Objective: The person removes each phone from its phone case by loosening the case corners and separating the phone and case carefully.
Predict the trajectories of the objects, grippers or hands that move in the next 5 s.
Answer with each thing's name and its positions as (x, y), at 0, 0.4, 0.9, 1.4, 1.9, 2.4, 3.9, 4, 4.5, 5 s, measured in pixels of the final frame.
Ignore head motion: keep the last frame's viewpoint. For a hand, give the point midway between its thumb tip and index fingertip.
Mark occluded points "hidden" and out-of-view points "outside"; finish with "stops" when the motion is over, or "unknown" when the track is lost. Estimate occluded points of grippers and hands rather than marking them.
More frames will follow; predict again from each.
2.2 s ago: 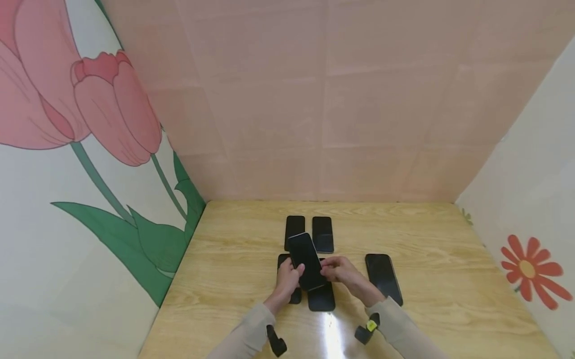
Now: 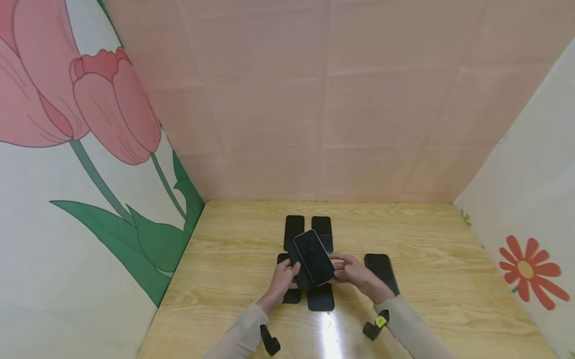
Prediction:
black smartphone: (314, 257) (325, 249) (339, 242) (348, 238) stops
black phone case: (301, 266) (303, 266) (303, 267) (304, 268) (307, 271) (308, 272) (309, 274) (309, 274) (310, 274) (317, 273)
left hand: (310, 263) (310, 265) (310, 267) (312, 268) (313, 269) (315, 270) (316, 273) (316, 273) (317, 272) (322, 271)
right hand: (341, 266) (351, 260) (364, 253) (371, 249) (369, 245) (371, 246) (374, 241) (375, 240) (374, 247) (379, 247)

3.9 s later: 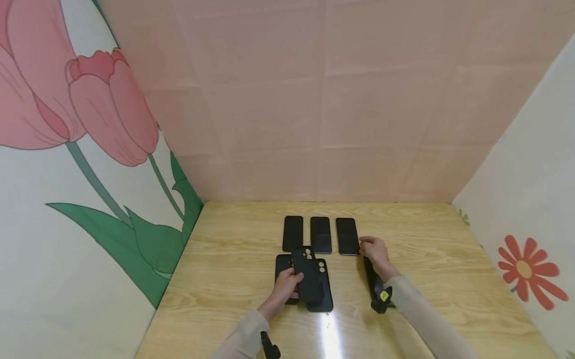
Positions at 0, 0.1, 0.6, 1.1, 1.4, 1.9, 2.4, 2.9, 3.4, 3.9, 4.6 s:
black phone case: (307, 274) (308, 275) (309, 274) (316, 274) (325, 274) (337, 279) (344, 279) (349, 282) stops
left hand: (315, 273) (315, 274) (316, 273) (320, 271) (329, 270) (343, 275) (348, 278) (353, 280) stops
right hand: (373, 242) (374, 240) (372, 247) (378, 247) (384, 251) (389, 254) (392, 256) (392, 257) (389, 257) stops

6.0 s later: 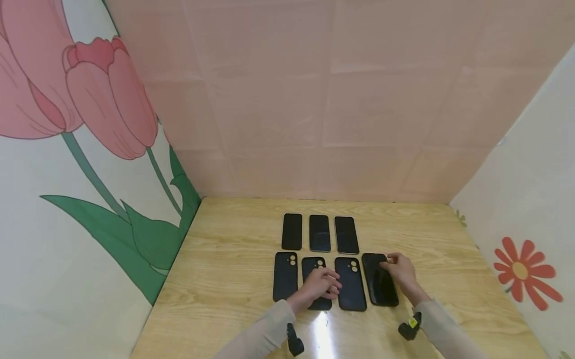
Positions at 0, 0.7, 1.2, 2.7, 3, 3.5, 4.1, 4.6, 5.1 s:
black smartphone with silver edge: (380, 279) (380, 279) (380, 279) (382, 278) (383, 276) (385, 271) (367, 267) (346, 269) (336, 270)
dark phone case: (380, 280) (380, 280) (380, 280) (382, 279) (383, 277) (385, 272) (367, 268) (346, 270) (336, 271)
left hand: (349, 280) (347, 282) (346, 281) (340, 281) (339, 282) (339, 282) (343, 278) (348, 271) (345, 269)
right hand: (397, 261) (394, 275) (391, 278) (402, 264) (403, 262) (403, 256) (384, 252) (364, 255) (353, 257)

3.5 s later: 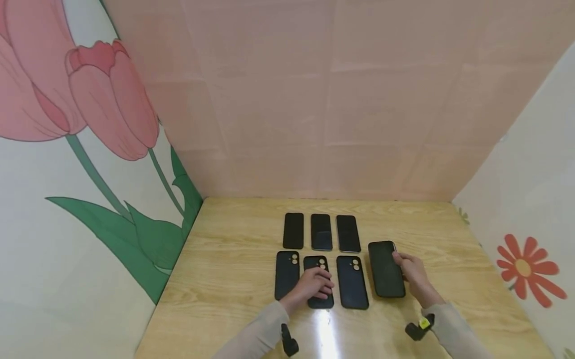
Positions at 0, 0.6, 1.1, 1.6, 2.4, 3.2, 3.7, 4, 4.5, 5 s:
black smartphone with silver edge: (386, 269) (368, 265) (347, 267) (337, 268) (336, 271) (336, 273) (338, 274) (337, 273) (335, 275) (329, 270)
dark phone case: (386, 270) (368, 266) (347, 268) (337, 269) (336, 272) (336, 274) (338, 275) (337, 274) (335, 276) (329, 271)
left hand: (341, 280) (345, 276) (349, 270) (346, 267) (346, 271) (345, 269) (341, 269) (341, 268) (343, 269) (335, 267)
right hand: (404, 254) (385, 250) (365, 253) (354, 255) (359, 259) (359, 253) (361, 256) (361, 255) (358, 259) (349, 254)

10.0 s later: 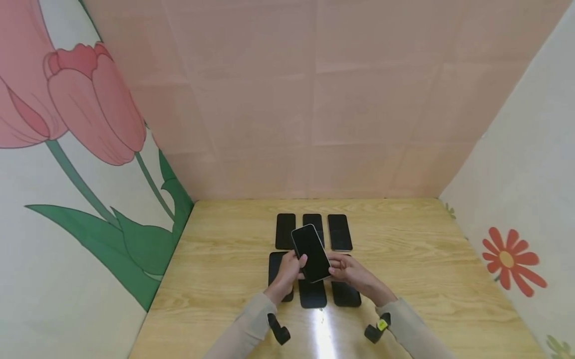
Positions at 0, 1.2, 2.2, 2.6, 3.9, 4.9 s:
black smartphone with silver edge: (311, 253) (316, 255) (333, 247) (348, 240) (370, 233) (373, 232)
right hand: (334, 265) (340, 264) (360, 255) (373, 249) (393, 243) (398, 244)

